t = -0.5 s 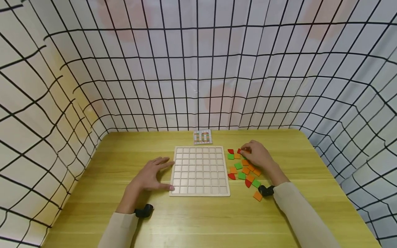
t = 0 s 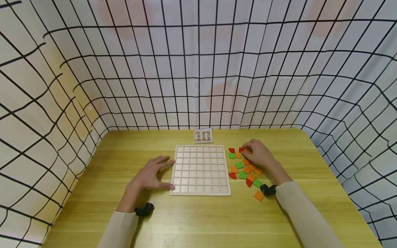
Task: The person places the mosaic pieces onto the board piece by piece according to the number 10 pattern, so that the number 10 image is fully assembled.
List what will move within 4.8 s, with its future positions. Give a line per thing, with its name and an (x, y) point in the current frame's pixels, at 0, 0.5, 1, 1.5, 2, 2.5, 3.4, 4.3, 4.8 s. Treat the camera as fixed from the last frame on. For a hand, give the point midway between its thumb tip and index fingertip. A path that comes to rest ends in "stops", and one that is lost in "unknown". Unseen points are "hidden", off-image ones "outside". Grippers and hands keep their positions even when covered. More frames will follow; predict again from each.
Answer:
red quarter-circle tile: (241, 149) (241, 149) (228, 150) (215, 153) stops
right hand: (246, 151) (244, 150) (231, 152) (219, 155) (217, 155) (220, 152) (251, 151) stops

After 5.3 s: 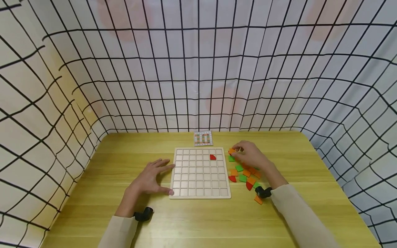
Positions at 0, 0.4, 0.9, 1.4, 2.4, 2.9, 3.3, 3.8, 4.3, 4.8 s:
orange square tile: (232, 152) (217, 154) (208, 156) stops
right hand: (235, 152) (220, 154) (211, 156) (210, 157) (228, 152) (238, 151) (238, 151) (235, 152) stops

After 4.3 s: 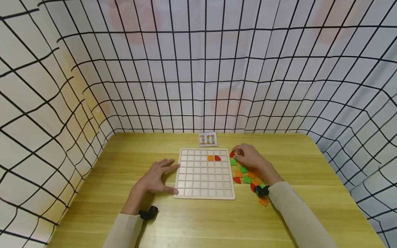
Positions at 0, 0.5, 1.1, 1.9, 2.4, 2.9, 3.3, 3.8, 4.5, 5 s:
red quarter-circle tile: (233, 154) (234, 154) (224, 153) (205, 156) (204, 157) stops
right hand: (237, 154) (238, 154) (230, 155) (210, 156) (208, 157) (209, 158) (216, 156) (240, 155) (264, 161) (268, 161)

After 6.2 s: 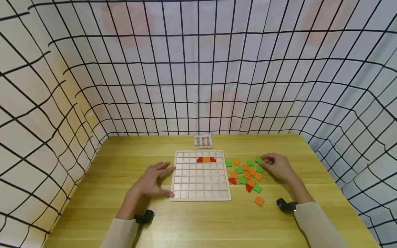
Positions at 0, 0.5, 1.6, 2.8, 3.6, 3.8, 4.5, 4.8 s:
green square tile: (259, 160) (243, 157) (214, 165) stops
right hand: (264, 161) (248, 158) (219, 165) (221, 163) (252, 165) (257, 166) (267, 168) (268, 169)

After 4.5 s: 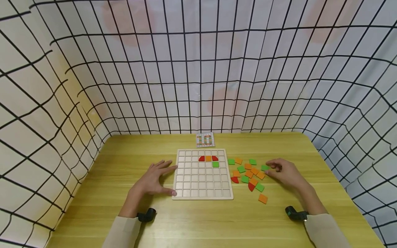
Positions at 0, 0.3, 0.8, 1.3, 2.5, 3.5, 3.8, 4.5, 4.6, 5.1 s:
green square tile: (264, 168) (265, 168) (256, 163) (237, 161) (202, 164) stops
right hand: (269, 167) (270, 168) (262, 164) (242, 162) (207, 164) (207, 164) (210, 163) (246, 163) (252, 165) (263, 174)

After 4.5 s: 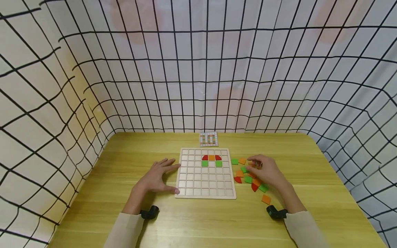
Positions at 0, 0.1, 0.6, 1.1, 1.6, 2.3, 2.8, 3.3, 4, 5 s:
orange square tile: (264, 176) (264, 176) (264, 176) (264, 175) (264, 175) (260, 169) (244, 163) (224, 167) (219, 170) (219, 170)
right hand: (249, 164) (256, 166) (267, 174) (268, 176) (269, 176) (265, 170) (246, 164) (228, 167) (224, 170) (230, 167)

